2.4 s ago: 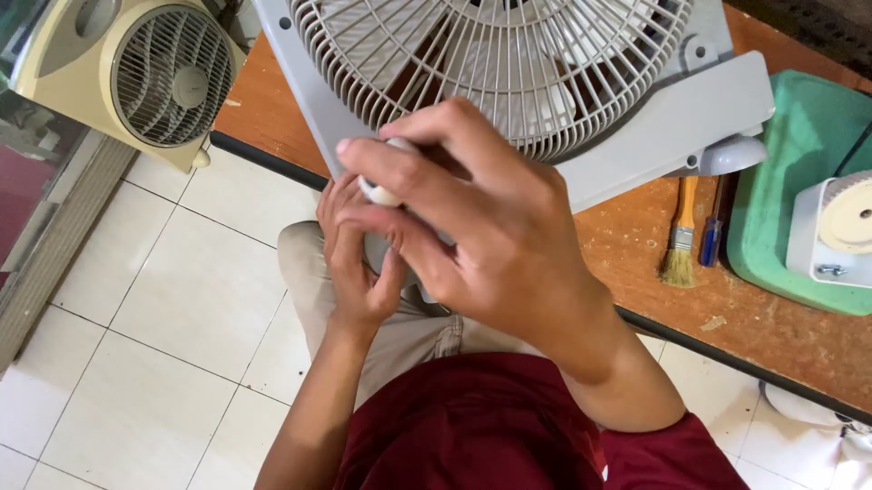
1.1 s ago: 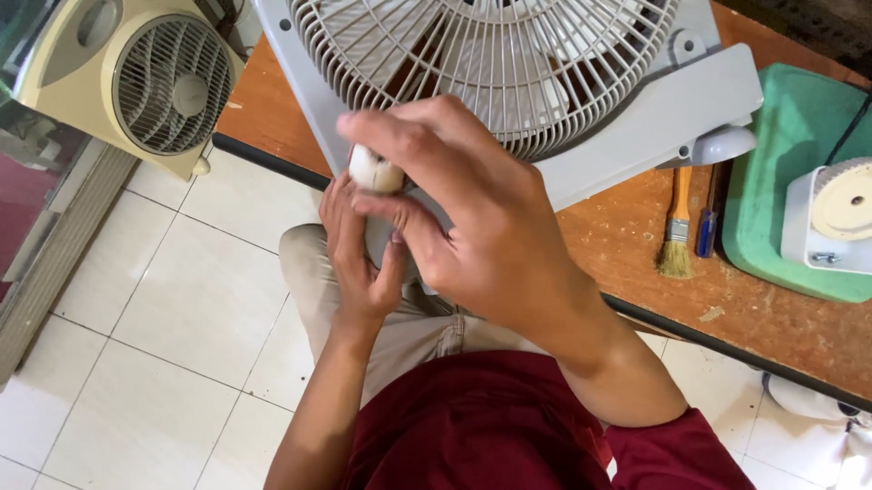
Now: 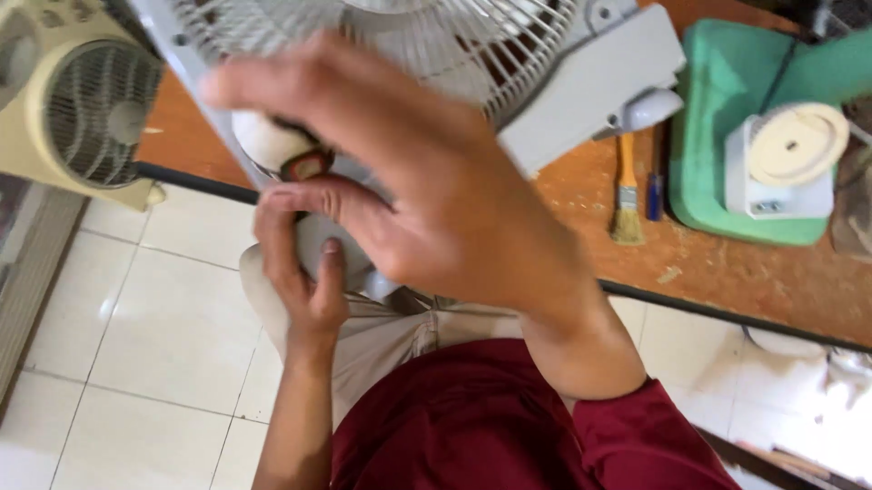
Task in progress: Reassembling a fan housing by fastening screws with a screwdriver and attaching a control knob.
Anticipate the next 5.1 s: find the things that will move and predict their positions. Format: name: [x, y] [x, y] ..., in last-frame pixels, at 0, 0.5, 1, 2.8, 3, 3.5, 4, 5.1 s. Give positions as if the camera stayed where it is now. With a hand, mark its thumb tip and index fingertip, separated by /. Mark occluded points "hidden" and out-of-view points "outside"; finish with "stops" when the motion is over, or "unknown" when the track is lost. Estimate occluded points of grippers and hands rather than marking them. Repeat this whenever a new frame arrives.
American flag pattern screwdriver: [283, 147] outside outside hidden [868, 281] [796, 263] [790, 261] [751, 228]
small metal screw: hidden hidden hidden hidden [652, 239] [601, 214] [604, 214] [589, 189]
left hand: [325, 238]/[316, 198] [344, 232]/[323, 212] [438, 231]/[442, 234] [587, 312]/[580, 280] [678, 250]/[670, 190] [626, 224]/[628, 204] [603, 223]/[609, 200] [604, 197]/[600, 155]
right hand: [277, 174]/[216, 101] outside outside unknown

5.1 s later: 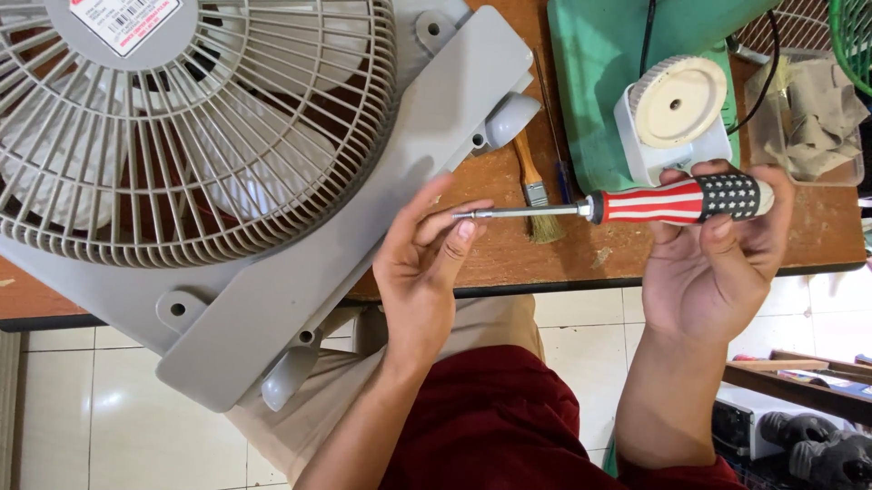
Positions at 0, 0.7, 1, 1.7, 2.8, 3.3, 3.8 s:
American flag pattern screwdriver: [640, 206] [660, 178] [637, 171] [530, 118] [536, 106] [521, 104] [540, 119]
small metal screw: [462, 215] [489, 136] [478, 141] hidden hidden hidden hidden
left hand: [469, 228]/[454, 183] [475, 229]/[449, 171] [472, 229]/[449, 173] [478, 239]/[469, 204] [449, 217]/[456, 169] [435, 221]/[458, 164] [426, 220]/[457, 164]
right hand: [717, 222]/[755, 177] [719, 217]/[818, 181] [690, 204]/[795, 162] [529, 139]/[592, 68] [561, 112]/[600, 26] [565, 111]/[574, 30] [616, 115]/[601, 43]

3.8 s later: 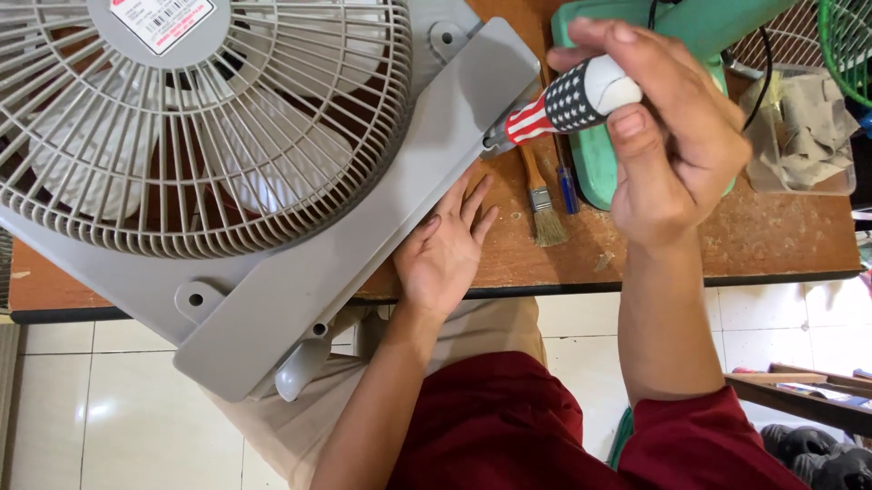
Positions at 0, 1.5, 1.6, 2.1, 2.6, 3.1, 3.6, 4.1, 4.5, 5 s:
right hand: [623, 108]/[610, 41] [558, 128]/[616, 59] [590, 136]/[595, 59] [581, 126]/[607, 78] [591, 130]/[617, 75] [597, 136]/[647, 68] [560, 137]/[608, 73] [561, 132]/[625, 60] [559, 124]/[637, 51] [572, 108]/[577, 25]

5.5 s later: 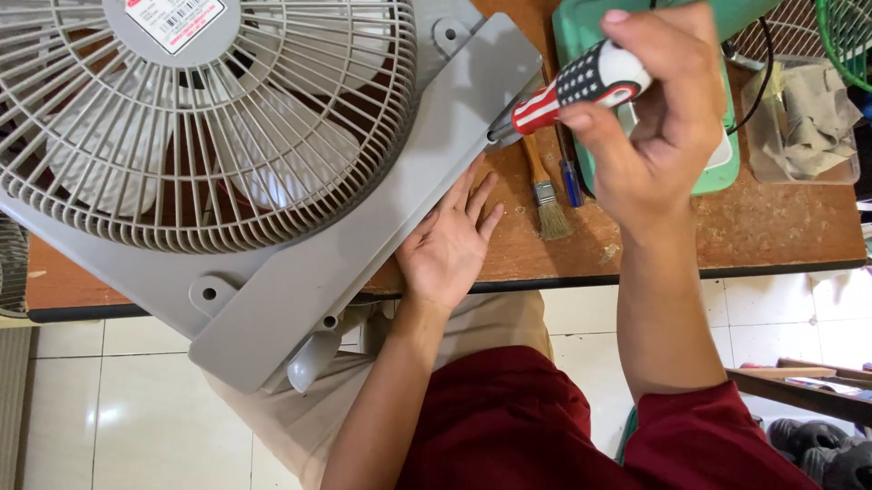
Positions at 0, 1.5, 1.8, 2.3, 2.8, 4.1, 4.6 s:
American flag pattern screwdriver: [559, 97] [539, 96] [544, 82] [538, 97] [561, 104] [559, 103] [568, 97]
right hand: [582, 109]/[610, 23] [539, 113]/[586, 41] [540, 95]/[592, 11] [590, 106]/[597, 31] [608, 103]/[613, 41] [611, 106]/[632, 56] [645, 106]/[615, 50]

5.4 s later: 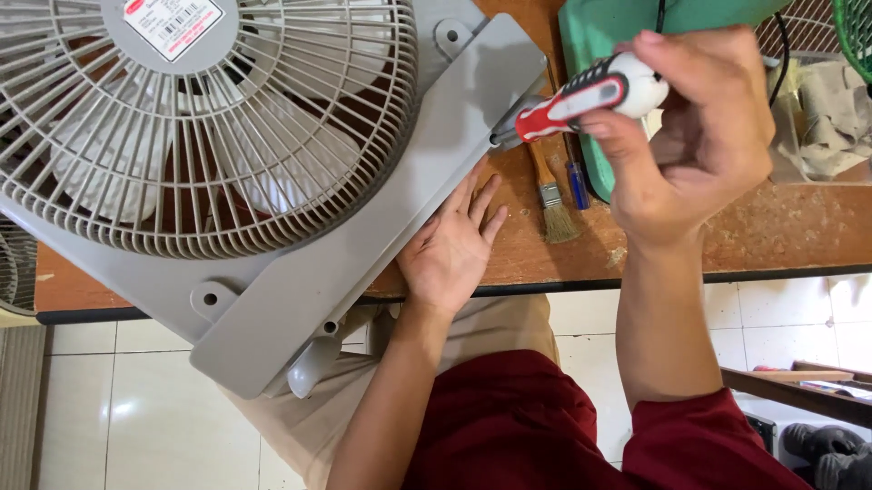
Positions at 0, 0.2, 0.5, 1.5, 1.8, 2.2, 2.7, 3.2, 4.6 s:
right hand: [599, 111]/[634, 55] [617, 124]/[645, 66] [625, 118]/[617, 62] [605, 132]/[633, 68] [586, 121]/[626, 56] [564, 133]/[615, 42] [587, 114]/[621, 41] [591, 122]/[601, 39] [536, 120]/[589, 44]

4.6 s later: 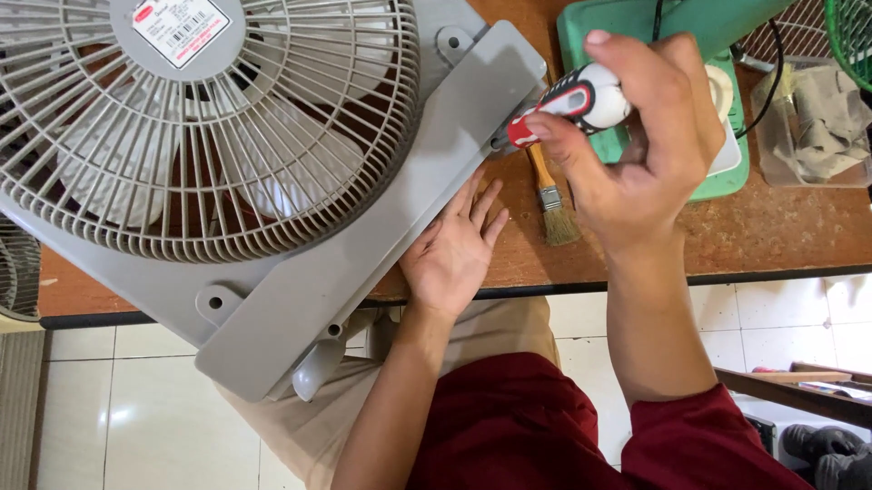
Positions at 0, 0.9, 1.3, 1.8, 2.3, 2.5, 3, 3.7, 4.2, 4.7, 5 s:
right hand: [538, 124]/[589, 51] [559, 115]/[592, 52] [574, 108]/[612, 52] [582, 116]/[613, 43] [548, 123]/[625, 51] [573, 131]/[631, 55] [549, 137]/[618, 52] [579, 120]/[639, 53] [550, 129]/[612, 61] [524, 126]/[601, 56] [546, 125]/[602, 69]

